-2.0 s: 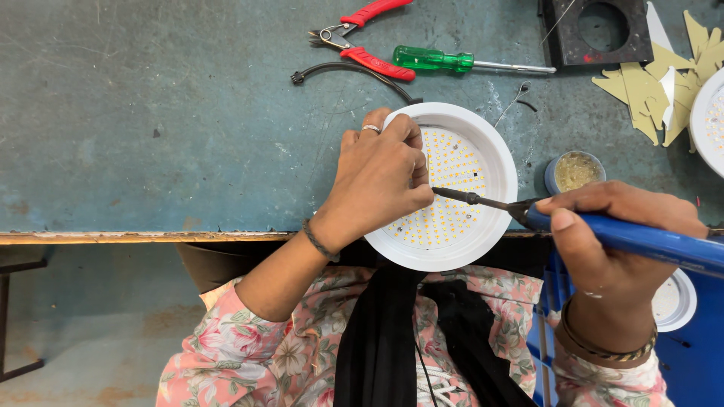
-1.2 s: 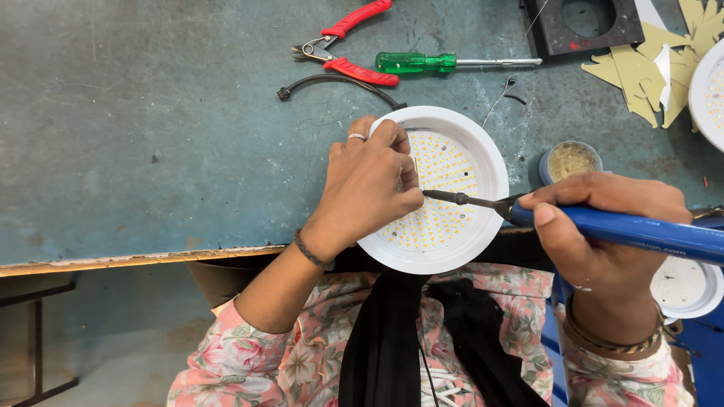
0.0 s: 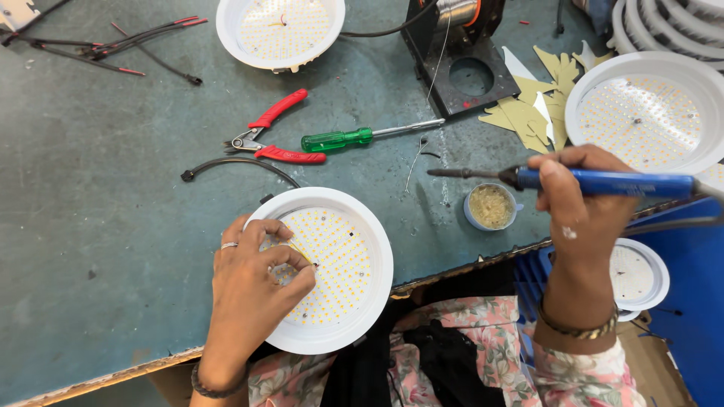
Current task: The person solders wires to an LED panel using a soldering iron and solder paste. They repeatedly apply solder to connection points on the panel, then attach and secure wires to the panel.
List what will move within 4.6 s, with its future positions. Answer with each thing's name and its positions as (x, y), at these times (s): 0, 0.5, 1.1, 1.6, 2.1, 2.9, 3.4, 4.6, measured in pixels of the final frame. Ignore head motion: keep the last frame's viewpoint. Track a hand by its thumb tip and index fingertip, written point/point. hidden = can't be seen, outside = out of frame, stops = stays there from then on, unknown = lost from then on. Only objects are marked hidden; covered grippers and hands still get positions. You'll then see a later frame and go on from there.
blue soldering iron: (529, 177) (516, 153) (553, 173) (505, 184) (499, 179) (565, 178) (493, 243) (470, 218)
round white LED panel: (312, 270) (313, 269) (313, 269) (313, 269) (316, 267) (323, 255) (326, 251) (327, 248)
left hand: (306, 272)/(301, 270) (308, 274)/(303, 268) (307, 274)/(303, 269) (307, 272)/(303, 269) (309, 273)/(304, 270) (312, 261)/(306, 262) (313, 258)/(308, 260) (322, 258)/(314, 260)
right hand: (550, 164)/(538, 173) (533, 135)/(525, 141) (581, 157)/(572, 165) (526, 169)/(520, 177) (517, 164)/(508, 170) (619, 202)/(585, 187) (525, 240)/(518, 240) (501, 213)/(504, 209)

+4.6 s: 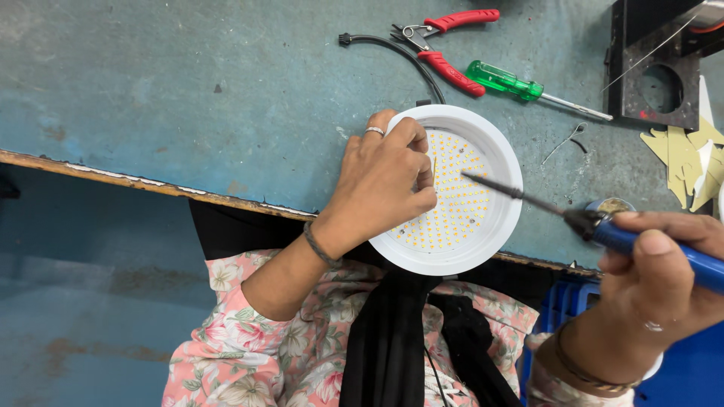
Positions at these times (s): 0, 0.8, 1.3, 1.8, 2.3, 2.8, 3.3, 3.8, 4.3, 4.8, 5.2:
blue soldering iron: (606, 231) (517, 177) (510, 175) (530, 176) (526, 146) (546, 103) (541, 151) (542, 155) (543, 159) (508, 166) (663, 204)
round white LED panel: (437, 190) (430, 193) (427, 197) (427, 196) (421, 210) (438, 194) (449, 184) (449, 184) (448, 183) (453, 182) (452, 177)
left hand: (423, 196)/(415, 195) (409, 199)/(408, 193) (426, 203)/(418, 205) (428, 195)/(441, 153) (396, 201)/(399, 186) (411, 191)/(412, 181) (433, 209)/(438, 203) (442, 209)/(440, 198) (437, 203)/(433, 195) (446, 202)/(444, 189) (450, 196)/(444, 189)
right hand: (657, 241)/(645, 239) (484, 226)/(515, 187) (479, 224)/(505, 186) (480, 226)/(518, 192) (481, 206)/(515, 163) (501, 176)/(536, 118) (499, 205)/(534, 160) (501, 208)/(534, 166) (493, 207)/(535, 171) (460, 207)/(498, 180) (541, 224)/(637, 215)

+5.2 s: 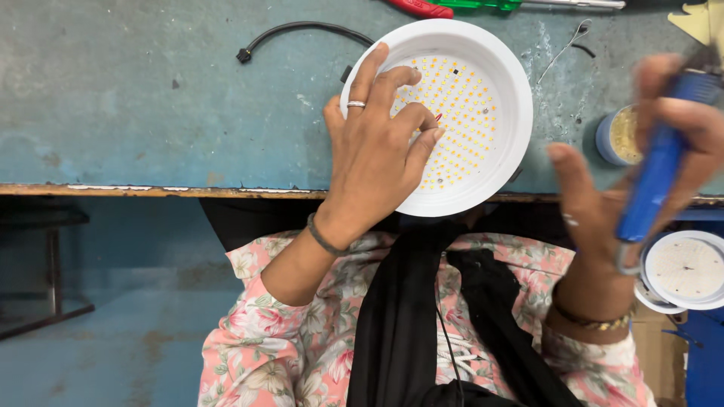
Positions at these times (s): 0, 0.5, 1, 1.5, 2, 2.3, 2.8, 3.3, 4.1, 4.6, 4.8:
blue soldering iron: (690, 93) outside outside (596, 107) (562, 113) (561, 110) (579, 108) (540, 142) outside outside outside
round white LED panel: (436, 118) (453, 139) stops
small blue cup of solder paste: (622, 136) (622, 136) (598, 152) (510, 141) (491, 143) (490, 140) (505, 140) (500, 153) (624, 112) (692, 114) (694, 110)
left hand: (436, 139)/(427, 134) (451, 155)/(446, 147) (448, 156)/(446, 148) (450, 155)/(446, 147) (450, 157)/(445, 147) (452, 156)/(447, 146) (448, 150)/(447, 139) (448, 145)/(449, 135) (441, 156)/(440, 151) (445, 145)/(440, 141) (449, 144)/(442, 135)
right hand: (544, 151)/(656, 113) (581, 166)/(701, 139) (543, 181)/(692, 139) (483, 175)/(562, 128) (469, 179)/(533, 132) (470, 178)/(533, 130) (478, 181)/(553, 130) (481, 193)/(521, 159) (555, 162)/(703, 131) (633, 145)/outside (622, 145)/outside

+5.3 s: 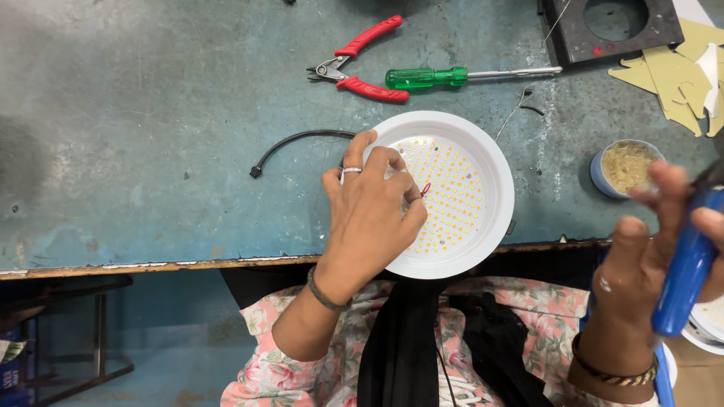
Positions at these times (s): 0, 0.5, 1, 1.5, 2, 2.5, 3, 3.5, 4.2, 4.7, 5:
blue soldering iron: (710, 206) (587, 228) (516, 198) (546, 195) (526, 203) (505, 201) (525, 204) (508, 199) (659, 170) (616, 162) (608, 145)
round white LED panel: (429, 194) (430, 194) (429, 194) (427, 196) (430, 194) (433, 190) (435, 190) (437, 190) (422, 196) (311, 185) (314, 184)
left hand: (414, 204)/(409, 202) (414, 203)/(409, 203) (413, 203)/(411, 202) (416, 203)/(407, 200) (415, 206)/(409, 203) (418, 203)/(412, 199) (421, 202)/(414, 199) (421, 200)/(414, 198) (415, 203)/(409, 202) (314, 197)/(308, 198) (313, 197)/(309, 197)
right hand: (621, 224)/(699, 219) (631, 226)/(619, 221) (528, 176)/(534, 170) (560, 177)/(565, 180) (542, 186)/(545, 180) (516, 184)/(524, 178) (543, 187)/(547, 182) (522, 176)/(529, 174) (714, 166)/(693, 172) (651, 145)/(636, 154) (637, 122)/(622, 133)

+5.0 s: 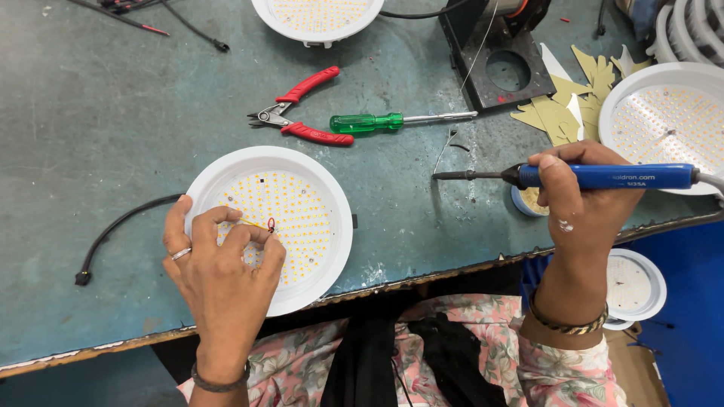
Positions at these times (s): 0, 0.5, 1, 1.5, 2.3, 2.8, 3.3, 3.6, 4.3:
blue soldering iron: (529, 175) (585, 187) (476, 223) (456, 198) (465, 204) (457, 172) (457, 187) (454, 187) (462, 195)
round white LED panel: (268, 231) (306, 235) (369, 235) (362, 243) (360, 250) (363, 250) (361, 241) stops
left hand: (270, 244)/(265, 245) (301, 261)/(290, 238) (351, 258)/(369, 244) (354, 258)/(364, 254) (355, 243)/(362, 245) (354, 253)/(346, 244) (350, 240)/(345, 230) (351, 264)/(359, 254) (357, 257)/(349, 249)
right hand: (548, 157)/(538, 166) (624, 181)/(605, 184) (460, 268)/(477, 235) (415, 260)/(447, 221) (410, 261)/(452, 225) (413, 238)/(447, 195) (407, 248)/(445, 209) (409, 246)/(444, 208) (407, 245)/(448, 216)

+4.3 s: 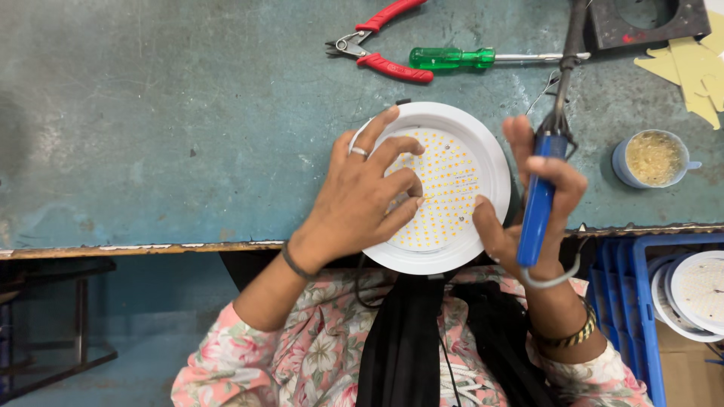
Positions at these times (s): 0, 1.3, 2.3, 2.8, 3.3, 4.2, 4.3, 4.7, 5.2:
blue soldering iron: (551, 147) outside (579, 158) (573, 161) (569, 166) outside outside outside (644, 230)
round white LED panel: (427, 188) (439, 200) (450, 185) stops
small blue cup of solder paste: (650, 158) (639, 161) (483, 194) (482, 197) (479, 202) (636, 149) (632, 147) (629, 169) (629, 169)
left hand: (417, 203)/(411, 194) (439, 210)/(436, 206) (447, 201)/(438, 191) (448, 201)/(438, 192) (447, 200)/(438, 191) (437, 196)/(433, 190) (437, 195)/(433, 189) stops
right hand: (473, 198)/(529, 169) (592, 180)/(715, 151) (488, 229)/(552, 190) (487, 232)/(548, 192) (488, 235)/(546, 193) (615, 183)/outside (615, 181)/outside (711, 221)/outside (717, 236)/outside

